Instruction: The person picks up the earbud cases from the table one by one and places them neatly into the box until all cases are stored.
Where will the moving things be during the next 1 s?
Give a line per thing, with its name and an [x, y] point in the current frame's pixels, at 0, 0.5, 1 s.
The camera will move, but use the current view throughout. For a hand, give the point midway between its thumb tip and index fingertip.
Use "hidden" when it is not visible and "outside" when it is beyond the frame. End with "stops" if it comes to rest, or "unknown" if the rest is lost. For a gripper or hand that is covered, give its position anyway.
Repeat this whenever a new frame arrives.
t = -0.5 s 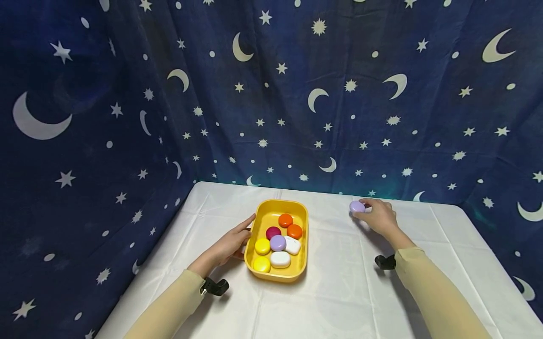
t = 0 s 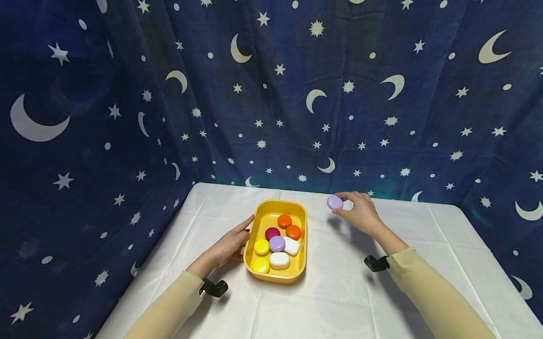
lavender earbud case: [335, 202] [304, 204] [281, 213]
right hand: [337, 203] [306, 206] [282, 215]

